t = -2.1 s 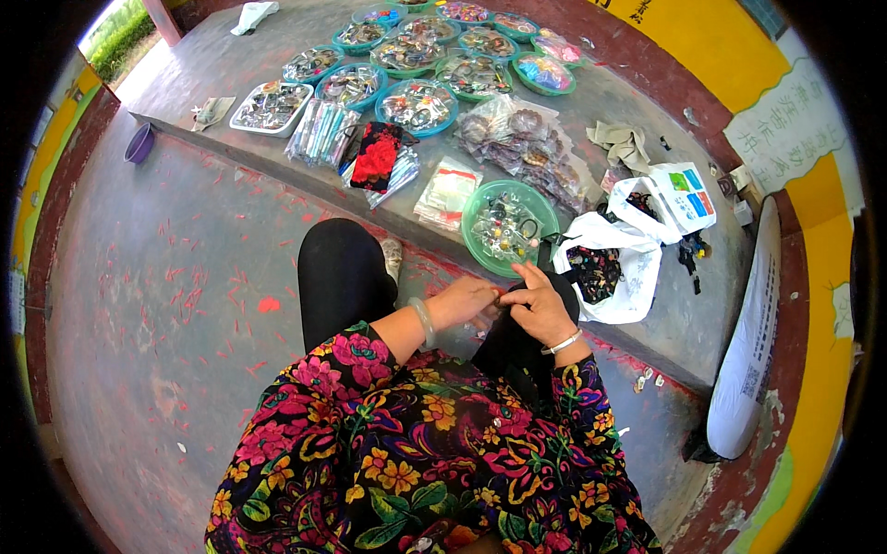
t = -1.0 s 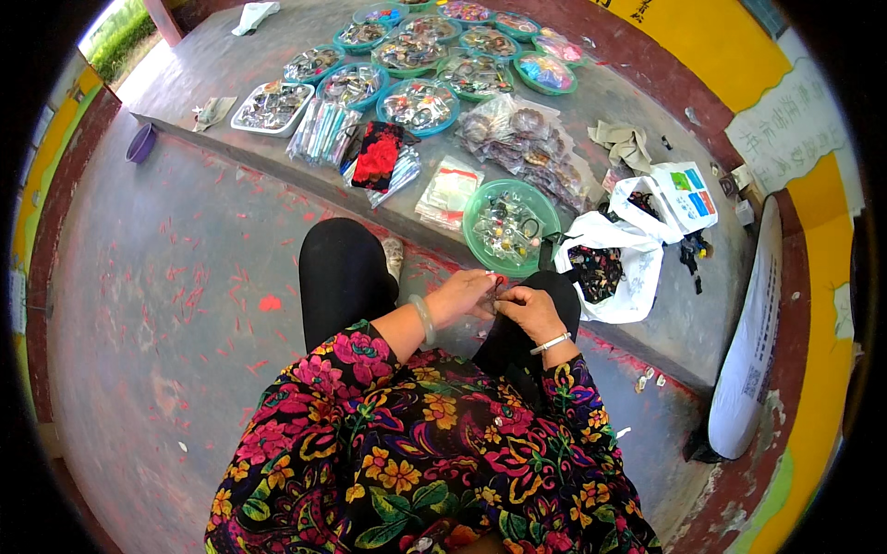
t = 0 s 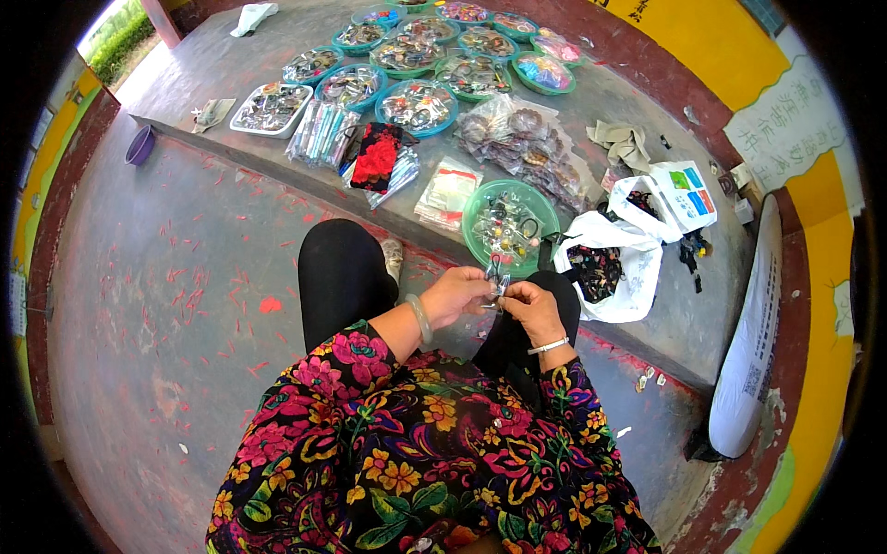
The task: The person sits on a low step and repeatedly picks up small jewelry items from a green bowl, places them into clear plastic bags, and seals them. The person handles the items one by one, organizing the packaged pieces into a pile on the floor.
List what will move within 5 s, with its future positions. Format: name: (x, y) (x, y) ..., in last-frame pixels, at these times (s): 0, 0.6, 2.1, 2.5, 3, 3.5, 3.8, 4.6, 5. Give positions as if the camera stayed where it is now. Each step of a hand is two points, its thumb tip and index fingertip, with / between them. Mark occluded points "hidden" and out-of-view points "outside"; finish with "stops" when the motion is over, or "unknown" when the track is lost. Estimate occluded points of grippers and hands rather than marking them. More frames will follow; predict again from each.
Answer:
black hair tie with charm: (495, 271) (493, 274) (502, 281) (502, 288) (499, 292) (502, 292) (503, 297) stops
left hand: (492, 287)/(495, 286) (497, 296)/(504, 287) (499, 297)/(508, 288) (497, 290)/(507, 288) (500, 293)/(510, 284) (501, 300)/(512, 287) (501, 299)/(513, 287) (502, 297)/(513, 285) (500, 291)/(507, 289)
right hand: (501, 301)/(503, 298) (504, 294)/(506, 299) (507, 290)/(506, 289) (516, 287)/(521, 268) (509, 291)/(511, 278) (519, 289)/(520, 284) (524, 288)/(526, 282) (516, 298)/(513, 290) (510, 304)/(510, 294)

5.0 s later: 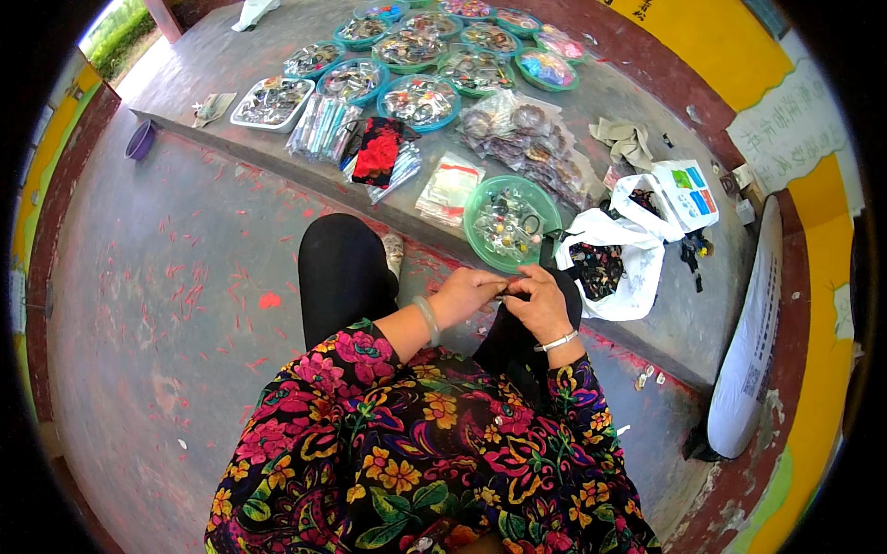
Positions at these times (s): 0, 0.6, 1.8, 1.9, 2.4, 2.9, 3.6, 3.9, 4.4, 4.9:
small clear plastic bag: (495, 301) (496, 302) (494, 299) (494, 294) (504, 278) (504, 281) (497, 288) (494, 292) (491, 302) (490, 305)
left hand: (501, 287)/(508, 286) (502, 286)/(510, 288) (500, 282)/(508, 285) (498, 278)/(508, 281) (492, 270)/(504, 271) (493, 270)/(504, 271) (494, 278)/(502, 282) (498, 283)/(506, 280) (495, 294)/(502, 286) (496, 295)/(497, 292)
right hand: (511, 300)/(511, 290) (513, 297)/(518, 293) (514, 293)/(516, 290) (513, 288)/(517, 283) (516, 276)/(516, 274) (520, 275)/(515, 274) (516, 279)/(516, 273) (509, 281)/(509, 276) (505, 288)/(508, 292) (506, 290)/(507, 291)

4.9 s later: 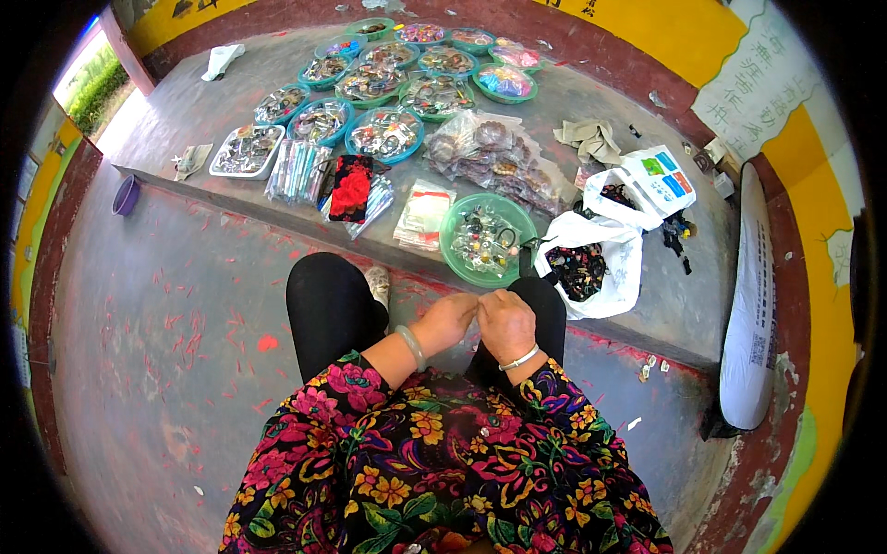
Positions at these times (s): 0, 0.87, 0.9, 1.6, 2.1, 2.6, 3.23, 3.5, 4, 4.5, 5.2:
small clear plastic bag: (473, 321) (472, 326) (472, 326) (472, 323) (473, 322) (474, 323) (474, 326) (474, 325) (474, 318) (469, 304) (468, 303)
thin adhesive backing strip: hidden hidden hidden hidden hidden hidden hidden hidden (483, 295) (548, 304) hidden
left hand: (477, 311)/(478, 308) (476, 313)/(478, 310) (475, 314)/(479, 309) (475, 310)/(483, 302) (472, 307)/(480, 297) (476, 305)/(482, 297) (475, 310)/(482, 298) (476, 305)/(482, 299) (475, 298)/(482, 297) (464, 285)/(477, 288) (460, 288)/(472, 292)
right hand: (485, 305)/(486, 305) (483, 307)/(485, 310) (483, 307)/(485, 310) (485, 302)/(488, 303) (483, 302)/(484, 297) (486, 300)/(487, 298) (485, 303)/(487, 301) (486, 300)/(488, 299) (489, 297)/(489, 297) (563, 306)/(559, 307) (610, 373)/(607, 369)

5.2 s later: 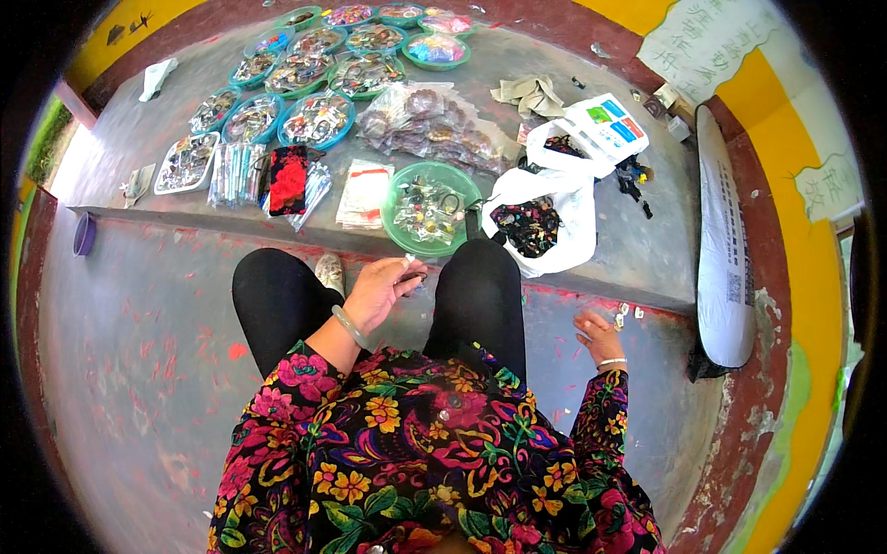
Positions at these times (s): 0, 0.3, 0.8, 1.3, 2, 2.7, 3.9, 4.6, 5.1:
small clear plastic bag: (414, 276) (415, 275) (421, 278) (425, 286) (425, 300) (425, 300) (429, 291) (427, 296) (418, 278)
black hair tie with charm: (416, 278) (417, 279) (423, 280) (425, 288) (426, 296) (426, 296) (429, 285) (427, 291) (416, 275)
right hand: (581, 328)/(578, 324) (582, 322)/(581, 322) (497, 274)/(492, 265) (442, 269)/(441, 268) (443, 279)/(434, 270) (447, 278)/(436, 271) (441, 269)/(440, 269) (440, 271)/(439, 276) (437, 267)/(435, 275)

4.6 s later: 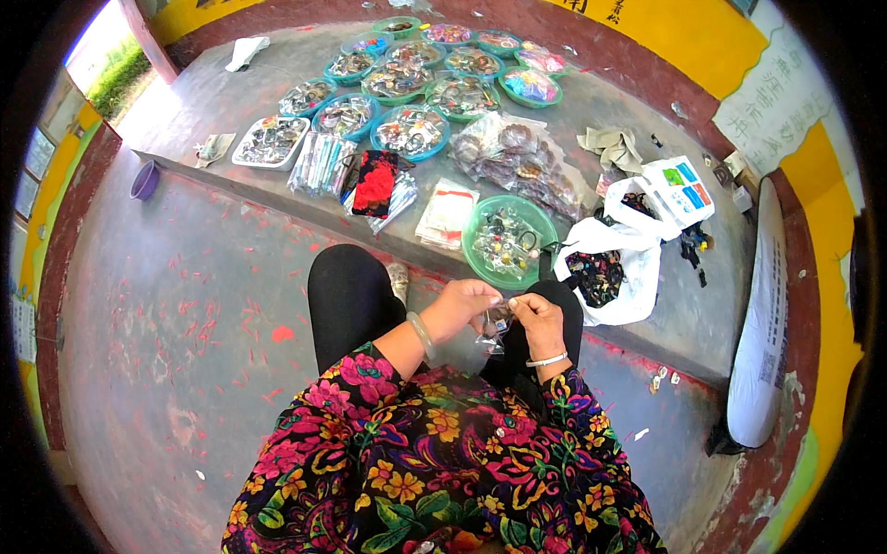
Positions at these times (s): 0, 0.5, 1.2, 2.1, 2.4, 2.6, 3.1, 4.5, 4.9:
small clear plastic bag: (496, 324) (491, 306) (481, 288) (488, 291) (488, 289) (485, 284) (484, 291) hidden hidden
black hair tie with charm: (498, 320) (490, 302) (478, 284) (482, 285) (482, 285) (481, 282) (481, 288) hidden hidden
left hand: (495, 297)/(501, 300) (483, 278)/(486, 287) (462, 267)/(469, 275) (466, 268)/(474, 274) (466, 267)/(475, 270) (467, 268)/(477, 272) (469, 271)/(481, 277) (450, 262)/(458, 266) (434, 241)/(434, 246)
right hand: (513, 304)/(511, 308) (510, 299)/(506, 306) (505, 305)/(498, 311) (497, 311)/(494, 319) (498, 312)/(496, 318) (505, 306)/(500, 307) (509, 304)/(505, 304) (538, 293)/(537, 289) (533, 288)/(534, 288)

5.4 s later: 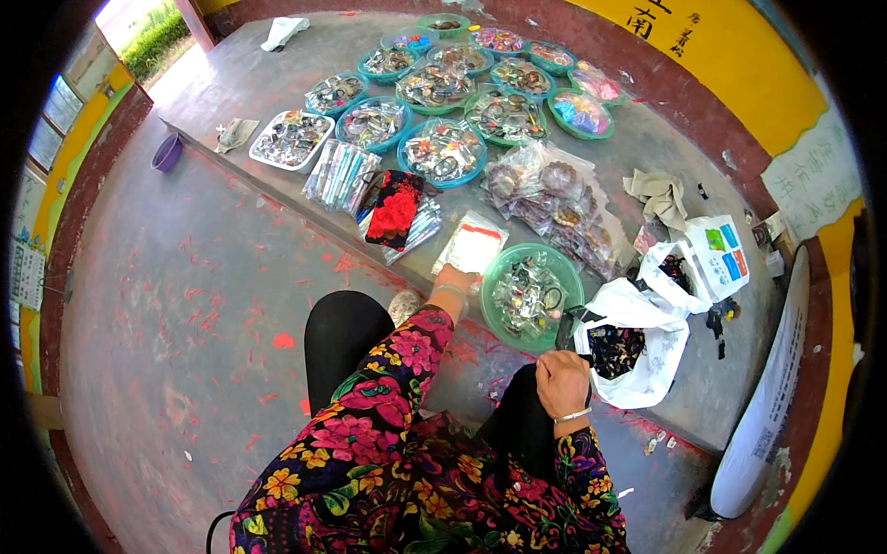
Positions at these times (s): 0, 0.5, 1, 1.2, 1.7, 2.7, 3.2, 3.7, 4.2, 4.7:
small clear plastic bag: hidden hidden hidden hidden (473, 247) (477, 250) (536, 350) (474, 368) (498, 367) (495, 373)
left hand: (473, 275)/(457, 275) (462, 268)/(461, 270) (457, 266)/(456, 268) (455, 264)/(454, 265) (465, 258)/(453, 261) (492, 256)/(494, 255) (519, 365)/(524, 367) (482, 356)/(480, 352) (492, 366)/(491, 364) (491, 368)/(490, 368)
right hand: (544, 362)/(545, 362) (543, 361)/(545, 362) (544, 361)/(545, 363) (543, 360)/(545, 362) (542, 361)/(543, 362) (541, 360)/(543, 363) (574, 354)/(559, 344) (515, 388)/(513, 381) (505, 373)/(498, 371) (504, 373)/(500, 371)

